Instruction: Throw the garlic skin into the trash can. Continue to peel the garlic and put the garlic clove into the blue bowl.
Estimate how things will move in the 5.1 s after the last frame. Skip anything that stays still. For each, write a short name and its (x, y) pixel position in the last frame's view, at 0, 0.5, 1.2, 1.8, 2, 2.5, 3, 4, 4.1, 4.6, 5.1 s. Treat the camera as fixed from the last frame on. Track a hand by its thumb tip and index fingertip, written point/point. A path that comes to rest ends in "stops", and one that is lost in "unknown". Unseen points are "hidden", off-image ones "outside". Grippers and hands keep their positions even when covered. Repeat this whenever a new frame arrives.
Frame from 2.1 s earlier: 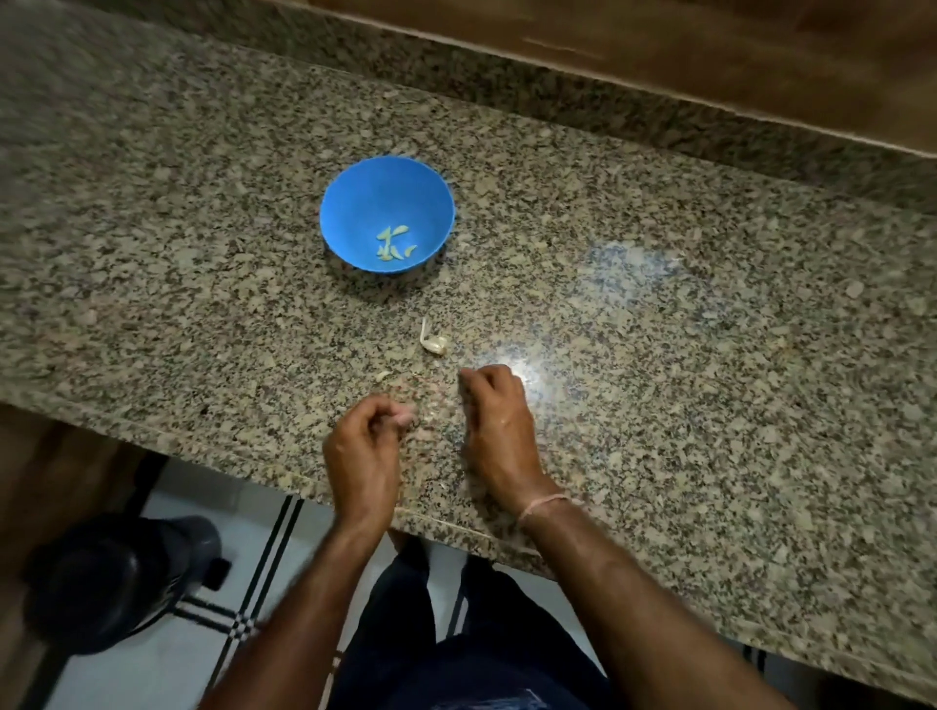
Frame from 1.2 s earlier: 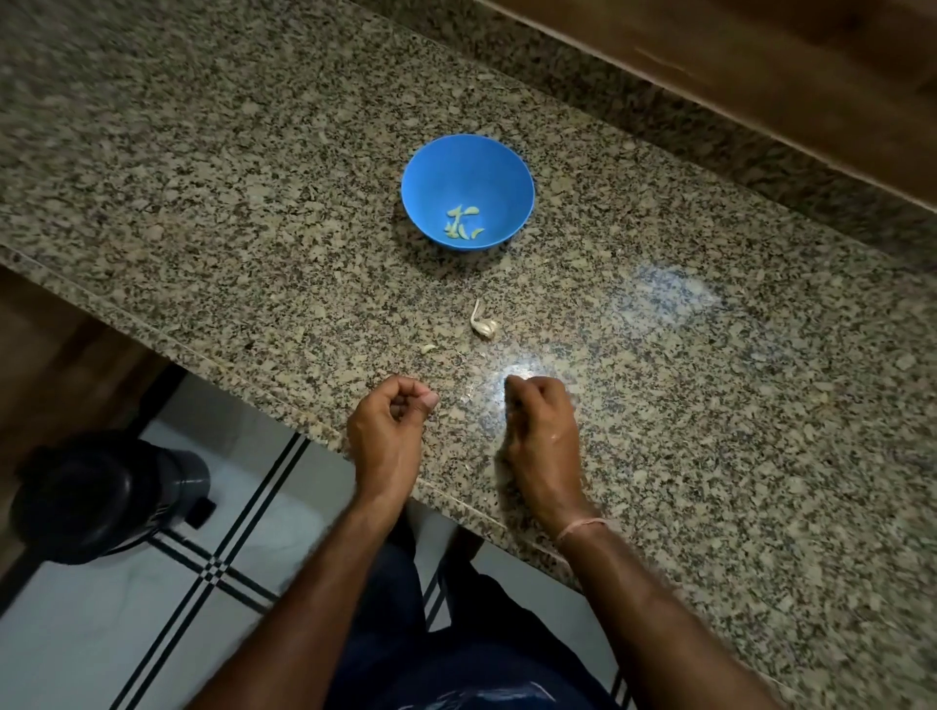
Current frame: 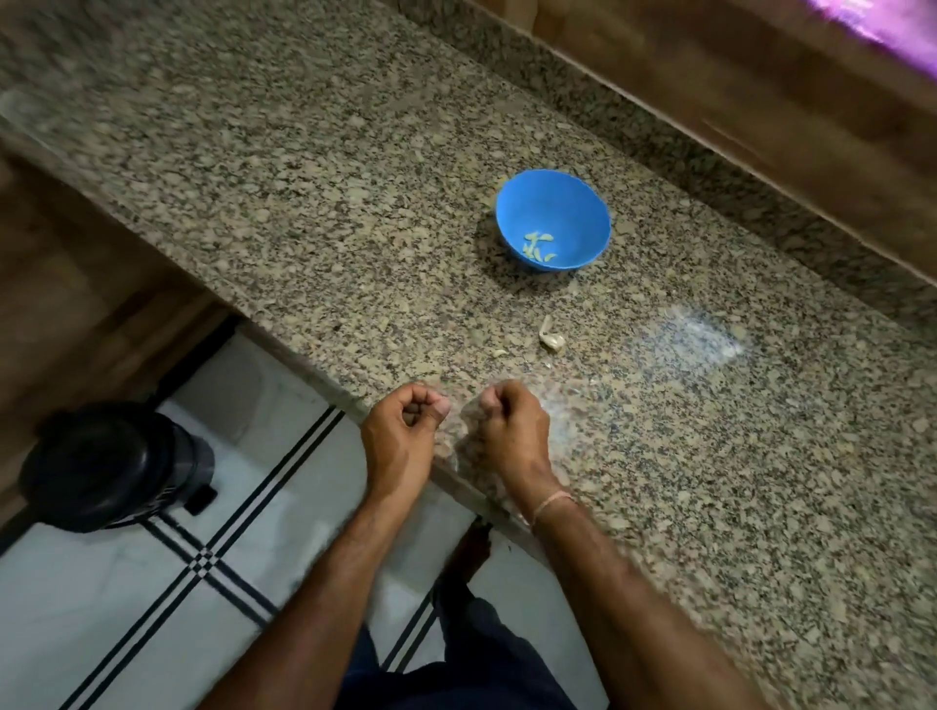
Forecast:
garlic bulb piece with stem: (552, 340) (552, 340) (552, 340) (552, 340) (552, 340) (552, 340) (552, 340) (552, 340) (552, 340) (556, 345) (578, 344)
small peeled garlic clove: (499, 353) hidden hidden hidden hidden hidden hidden (510, 314) (531, 265) hidden hidden
bits of garlic skin: (441, 405) outside outside (93, 461) hidden hidden hidden hidden hidden hidden hidden
left hand: (445, 402)/(443, 405) outside outside (77, 467)/(88, 464) (70, 460)/(95, 461) outside (158, 418)/(158, 381) (517, 312)/(521, 308) (539, 265)/(538, 259) (551, 351)/(574, 328) (586, 340)/(597, 331)
right hand: (500, 402)/(486, 408) (81, 475)/(42, 483) (17, 499)/outside (97, 457)/(93, 468) (51, 445)/(77, 441) outside (177, 405)/(194, 401) (549, 378)/(587, 343) (547, 379)/(586, 343) (556, 379)/(589, 346) (615, 365)/(627, 348)

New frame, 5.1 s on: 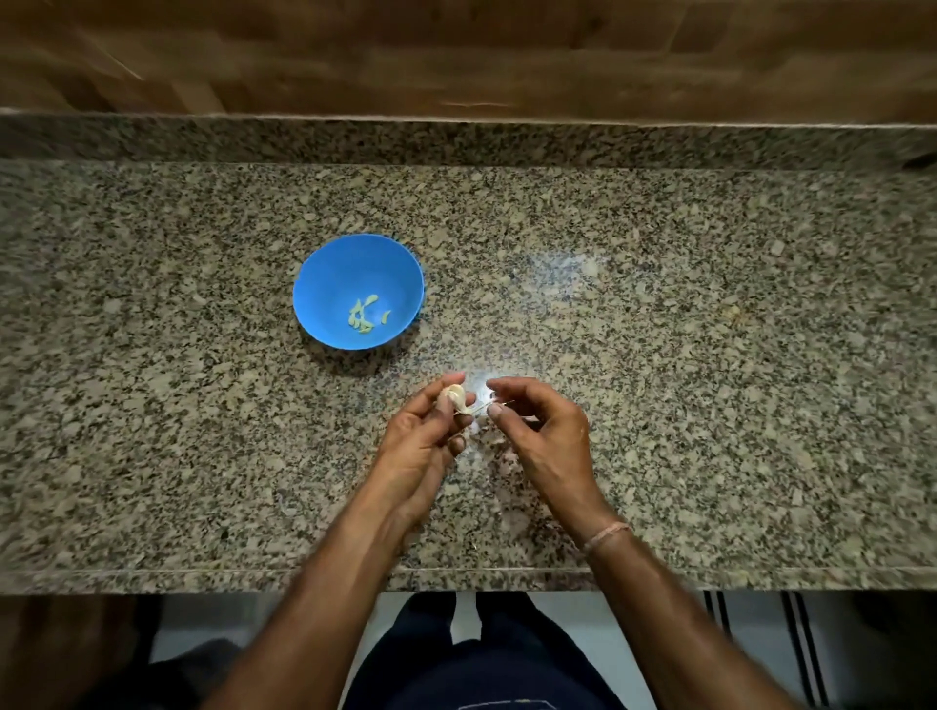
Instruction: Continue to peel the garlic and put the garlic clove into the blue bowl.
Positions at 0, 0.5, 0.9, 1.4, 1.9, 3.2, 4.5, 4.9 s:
garlic bulb piece with stem: (454, 397) (482, 401) (486, 414) (486, 432) hidden (436, 410) stops
garlic clove: hidden hidden hidden hidden (506, 452) (483, 456) (481, 450) (486, 442)
left hand: (454, 399)/(461, 378) (481, 409)/(481, 382) (483, 424)/(486, 398) (486, 435)/(488, 420) (454, 404)/(440, 394) (473, 447)/(476, 458) (473, 440)/(485, 458) (479, 445)/(478, 442)
right hand: (492, 407)/(492, 385) (492, 404)/(498, 394) (490, 420)/(500, 411) (489, 431)/(500, 430) (504, 453)/(512, 453) (487, 463)/(481, 463) (487, 450)/(485, 457) (491, 448)/(492, 439)

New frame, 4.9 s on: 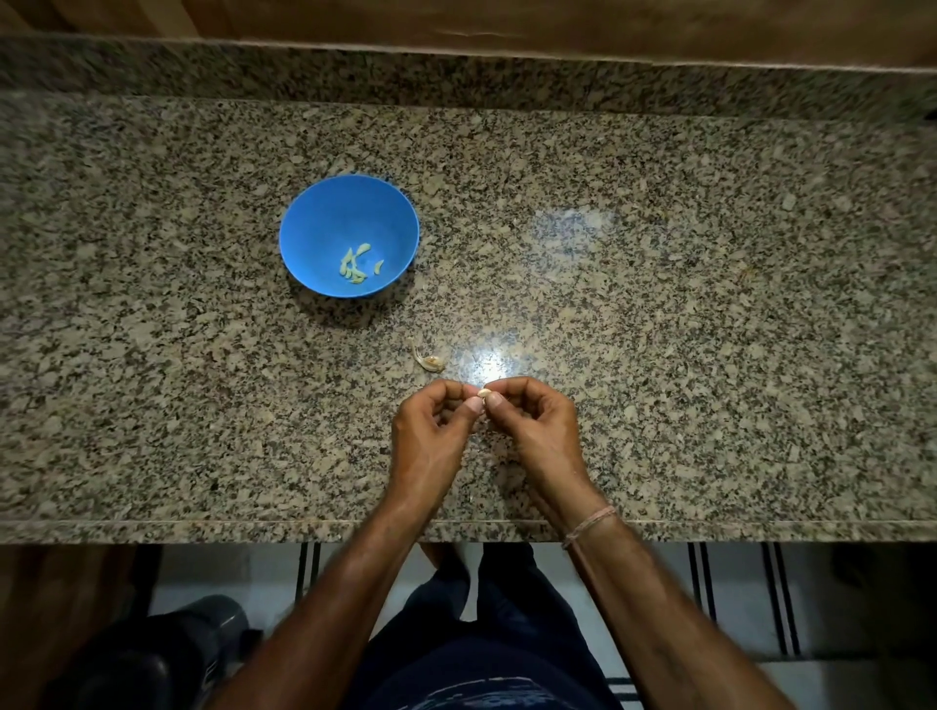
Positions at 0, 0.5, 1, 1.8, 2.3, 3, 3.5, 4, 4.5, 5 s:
garlic clove: (483, 394) (486, 395) (501, 393) stops
left hand: (476, 396)/(476, 394) (481, 396)/(482, 401) (478, 397)/(486, 389) (482, 391)/(481, 393) (484, 394)/(482, 391) (480, 402)/(477, 405) (494, 391)/(492, 389) (489, 397)/(490, 392) (487, 401)/(488, 397) (490, 390)/(491, 385)
right hand: (488, 400)/(490, 391) (496, 398)/(490, 397) (507, 394)/(502, 398) (504, 390)/(502, 394) (502, 392)/(504, 396) (508, 390)/(507, 398) (508, 393)/(509, 403) (510, 391)/(511, 392) (502, 392)/(501, 395) (503, 391)/(505, 400)

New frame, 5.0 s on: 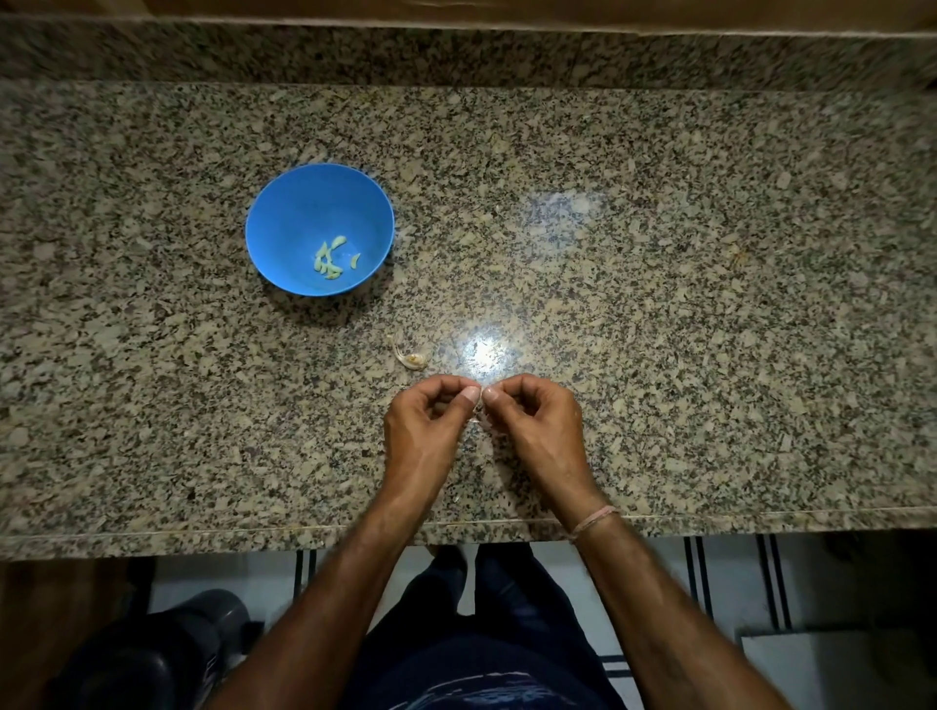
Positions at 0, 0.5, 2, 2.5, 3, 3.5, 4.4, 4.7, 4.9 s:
left hand: (472, 389)/(474, 384) (469, 393)/(473, 397) (471, 399)/(475, 411) (457, 391)/(457, 395) (462, 413)/(470, 415) (468, 406)/(478, 414) (469, 397)/(480, 410) (469, 394)/(475, 409) (466, 394)/(461, 399)
right hand: (486, 389)/(489, 398) (485, 398)/(485, 393) (493, 396)/(490, 394) (476, 401)/(482, 395) (476, 390)/(481, 415) (481, 384)/(488, 413) (487, 383)/(493, 410) (488, 387)/(488, 417) (492, 397)/(489, 418)

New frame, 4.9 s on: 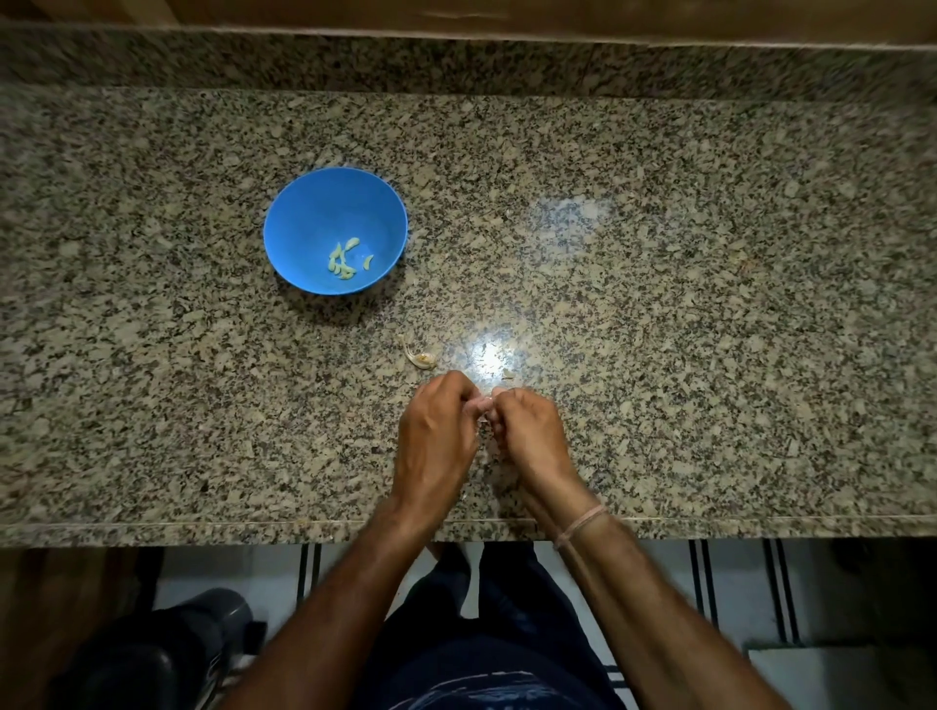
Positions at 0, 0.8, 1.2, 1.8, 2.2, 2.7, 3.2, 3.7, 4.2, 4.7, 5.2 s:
garlic clove: (489, 400) (490, 396) (494, 395) (495, 401) (497, 400) (489, 406) (481, 400) (470, 393) (483, 388) stops
left hand: (474, 393)/(470, 398) (466, 382)/(464, 392) (481, 388)/(479, 388) (484, 391)/(486, 408) (490, 394)/(486, 395) (483, 407)/(483, 394) (477, 399)/(477, 394) (463, 390)/(461, 385) (461, 377)/(464, 397) (467, 386)/(471, 381) (476, 387)/(476, 386)
right hand: (500, 396)/(497, 418) (504, 380)/(503, 410) (501, 388)/(493, 412) (504, 388)/(509, 418) (505, 386)/(501, 416) (503, 387)/(505, 418) (505, 382)/(503, 413) (496, 394)/(496, 372) (493, 394)/(489, 387) (505, 386)/(502, 397) (493, 395)/(494, 391)

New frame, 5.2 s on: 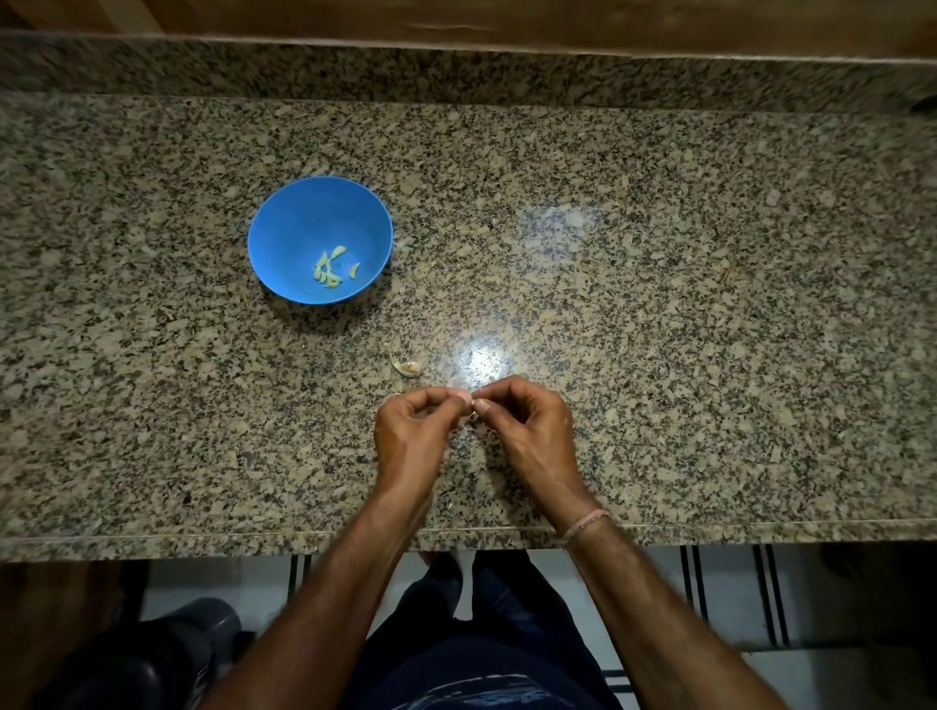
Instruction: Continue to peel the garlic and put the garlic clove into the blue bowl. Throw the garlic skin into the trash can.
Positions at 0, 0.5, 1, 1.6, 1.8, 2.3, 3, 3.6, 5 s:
garlic clove: (471, 401) (482, 394) (438, 398) (388, 403) (388, 403) (388, 403) (388, 403) (388, 403) hidden
papery garlic skin scraps: (465, 419) (465, 419) (465, 419) (448, 413) (440, 420) (439, 434) (430, 440) (417, 457) outside
left hand: (462, 395)/(462, 394) (477, 395)/(476, 391) (408, 420)/(390, 394) (445, 415)/(444, 414) (438, 418)/(434, 416) (441, 429)/(436, 432) (432, 438)/(426, 439) (416, 452)/(411, 459) outside
right hand: (478, 403)/(479, 400) (487, 387)/(481, 408) (505, 419)/(503, 391) (478, 409)/(478, 367) (478, 362)/(465, 337) (545, 434)/(533, 387) (467, 419)/(463, 365) (465, 413)/(457, 426) outside

